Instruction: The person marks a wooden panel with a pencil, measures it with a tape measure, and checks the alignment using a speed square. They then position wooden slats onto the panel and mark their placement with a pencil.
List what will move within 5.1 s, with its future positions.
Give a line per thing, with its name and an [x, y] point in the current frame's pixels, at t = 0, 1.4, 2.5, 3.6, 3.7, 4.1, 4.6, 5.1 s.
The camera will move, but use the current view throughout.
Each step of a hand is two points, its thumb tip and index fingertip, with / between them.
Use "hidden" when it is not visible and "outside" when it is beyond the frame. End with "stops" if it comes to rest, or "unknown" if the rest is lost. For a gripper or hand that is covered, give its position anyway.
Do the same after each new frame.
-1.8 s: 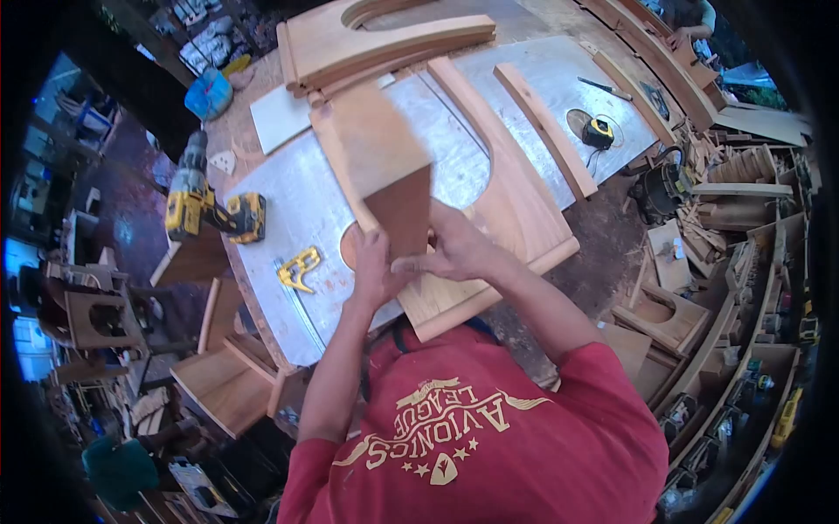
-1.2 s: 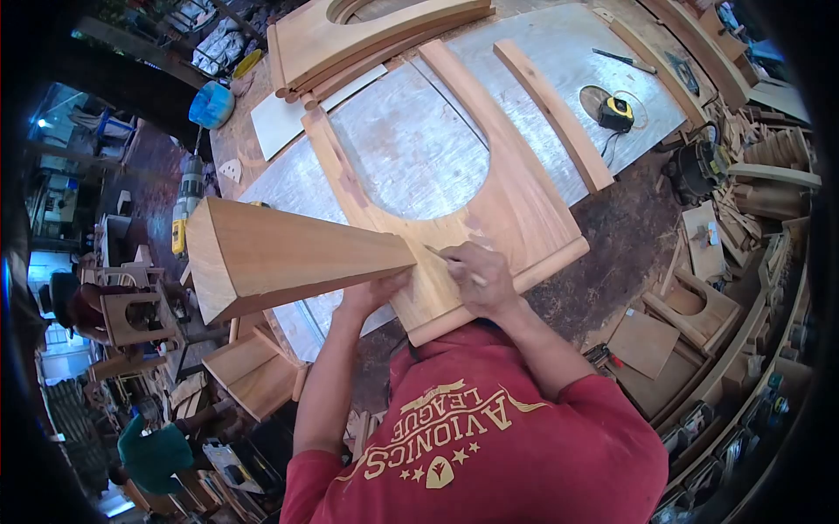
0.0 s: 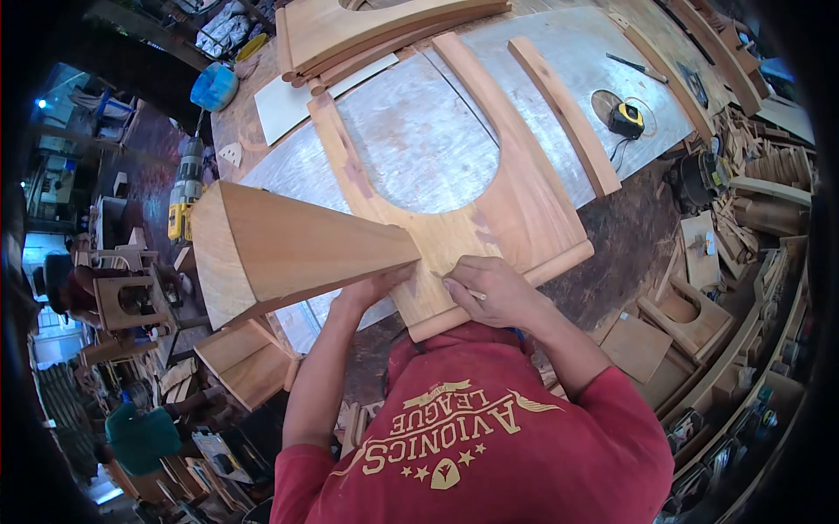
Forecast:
arched wooden panel with rounded rail: [465, 233] [465, 233] [477, 229] [504, 105] [437, 26] outside outside outside
curved wooden slat: [308, 249] [320, 244] [566, 90] [587, 77] stops
left hand: [411, 267]/[404, 247] [410, 270]/[404, 247] [526, 284]/[518, 276] [706, 431]/[571, 245] outside/[540, 385] [519, 309]/[497, 293] [529, 324]/[518, 320] [541, 317]/[525, 321]
right hand: [448, 287]/[455, 284] [449, 299]/[450, 294] [605, 133]/[609, 112] [618, 75]/[612, 31] [598, 5]/outside outside unknown

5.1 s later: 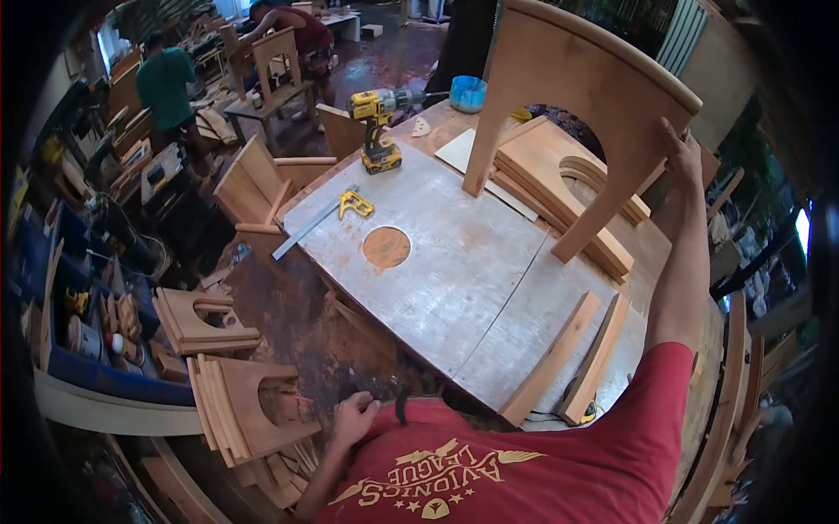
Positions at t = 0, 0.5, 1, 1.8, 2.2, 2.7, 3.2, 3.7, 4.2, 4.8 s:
arched wooden panel with rounded rail: [577, 85] [573, 91] [574, 92] [421, 338] [417, 337] [418, 344] [423, 344] [425, 344] [424, 342] [420, 232]
left hand: [376, 403]/[367, 394] [371, 406]/[360, 396] [381, 393]/[374, 381] [378, 375]/[383, 367] [377, 378]/[382, 371] [379, 381]/[381, 377] [383, 384]/[383, 377] [386, 387]/[388, 379] [384, 384]/[390, 382] [336, 355]/[300, 302]
right hand: [662, 118]/[663, 130] [666, 118]/[665, 127] [665, 138]/[667, 145] [477, 408]/[478, 396] [472, 411]/[471, 397] [471, 414]/[469, 399] [472, 412]/[470, 401] [471, 415]/[471, 400] [480, 413]/[478, 397] [368, 292]/[363, 261]

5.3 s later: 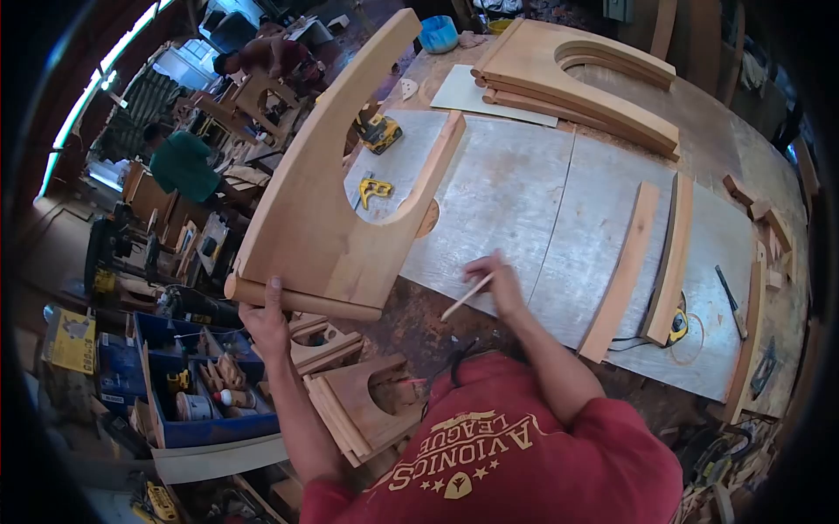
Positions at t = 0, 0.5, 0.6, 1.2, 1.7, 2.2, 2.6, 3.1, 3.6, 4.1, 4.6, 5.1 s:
arched wooden panel with rounded rail: [330, 229] [330, 229] [329, 230] [326, 226] [417, 256] [465, 287] [466, 287] [466, 287] [466, 287] [467, 289] [465, 281] [454, 278]
pencil: [468, 296] [531, 263] [528, 262] [524, 259] [564, 302] [561, 298] [560, 302] [548, 294] [553, 304] [553, 299] [435, 259] [421, 247]
left hand: [272, 279]/[263, 271] [267, 274]/[257, 265] [269, 275]/[256, 266] [267, 279]/[249, 258] [329, 280]/[341, 262] [384, 309]/[397, 296] [389, 302]/[404, 293] [390, 304]/[404, 298] [389, 304]/[404, 298] [391, 306]/[407, 299] [395, 307]/[407, 303] [391, 310]/[405, 307]
right hand: [492, 250]/[467, 274] [521, 250]/[516, 259] [519, 250]/[514, 255] [521, 246]/[512, 247] [536, 289]/[542, 287] [530, 290]/[537, 290] [526, 286]/[531, 290] [524, 275]/[527, 282] [522, 287]/[530, 292] [523, 289]/[529, 296] [402, 252]/[411, 256] [396, 242]/[402, 247]

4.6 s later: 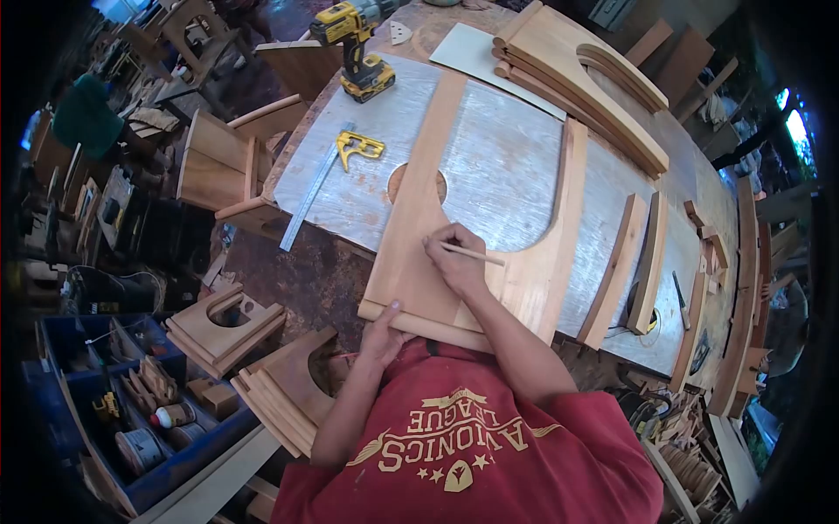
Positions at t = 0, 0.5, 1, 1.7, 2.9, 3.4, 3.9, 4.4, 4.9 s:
arched wooden panel with rounded rail: [478, 272] [473, 270] [467, 272] [471, 273] outside [293, 449] [297, 371] [295, 382] [300, 373]
pencil: [469, 253] [445, 234] [447, 239] [448, 250] [618, 399] [528, 441] [507, 461] [488, 450] [499, 448]
left hand: [397, 302]/[400, 294] [392, 306]/[398, 299] [391, 307]/[400, 302] [407, 318]/[411, 307] unknown
right hand: [426, 240]/[434, 245] [407, 224]/[413, 230] [406, 233]/[414, 237] [407, 248]/[416, 250] [603, 389]/[600, 393] [497, 430]/[501, 432] [485, 443]/[491, 448] [461, 434]/[472, 440] [471, 437]/[484, 441]

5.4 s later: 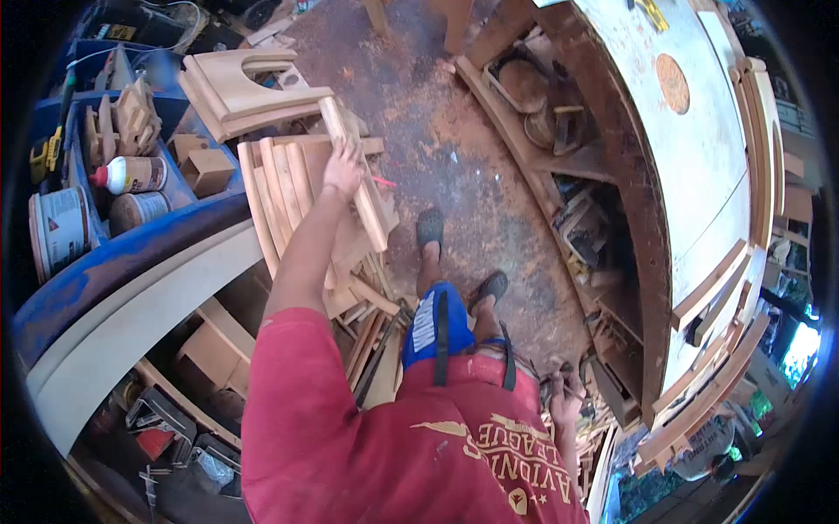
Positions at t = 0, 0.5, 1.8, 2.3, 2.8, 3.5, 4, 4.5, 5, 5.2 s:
arched wooden panel with rounded rail: [357, 177] [380, 162] [354, 163] [377, 134] [387, 127] [389, 128] [383, 155] stops
pencil: [572, 390] hidden [359, 158] [391, 147] [406, 143] stops
arched wooden panel with rounded rail: [312, 183] [312, 183] [343, 203] [407, 191] [418, 187] [419, 186] [373, 201] stops
left hand: [358, 172]/[357, 164] [392, 179]/[393, 171] [343, 244]/[313, 239] [383, 224]/[361, 218] [396, 221]/[376, 214] [391, 222]/[369, 215] [344, 231]/[328, 232] stops
right hand: [558, 373]/[559, 384] [562, 355]/[557, 360] [353, 173]/[369, 153] [378, 162]/[396, 143] [392, 156]/[405, 138] stops

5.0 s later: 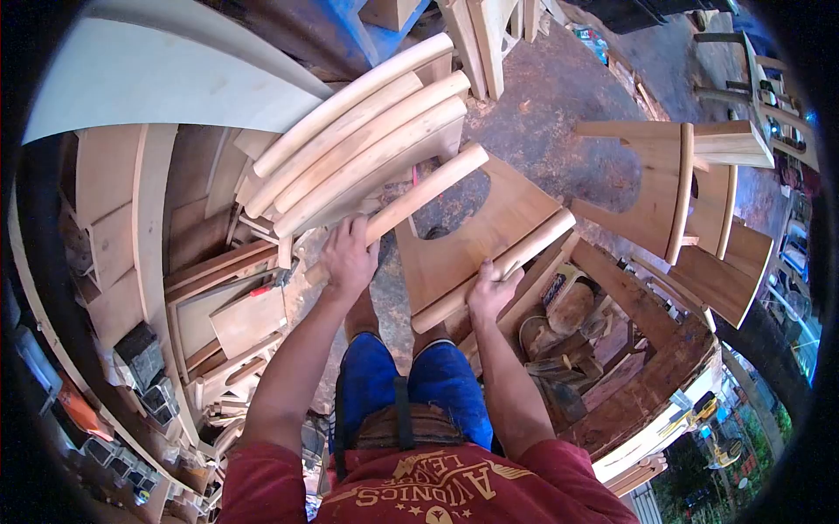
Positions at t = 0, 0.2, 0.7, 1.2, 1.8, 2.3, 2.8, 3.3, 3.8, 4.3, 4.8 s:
arched wooden panel with rounded rail: [481, 242] [482, 242] [487, 239] [491, 244] [495, 249] [542, 271] [508, 273] [494, 259] [501, 262] [476, 287] [460, 279]
pencil: [509, 270] [510, 270] [507, 268] [503, 269] [513, 269] [577, 303] [539, 334] [524, 260] [524, 249] [457, 310] [442, 321]
arched wooden panel with rounded rail: [400, 210] [398, 209] [398, 191] [397, 181] [396, 179] [388, 187] [390, 186] [392, 185] [398, 183] [396, 180] [390, 182]
left hand: [376, 240]/[364, 218] [375, 239]/[364, 218] [367, 229]/[352, 205] [358, 218]/[347, 198] stops
right hand: [487, 261]/[509, 263] [487, 261]/[509, 264] [487, 260]/[504, 266] [484, 260]/[502, 266] [491, 265]/[496, 276] [544, 304]/[551, 303] [535, 341]/[546, 318] [531, 288]/[535, 273] [530, 282]/[534, 267] [481, 295]/[486, 294] [461, 303]/[464, 299]

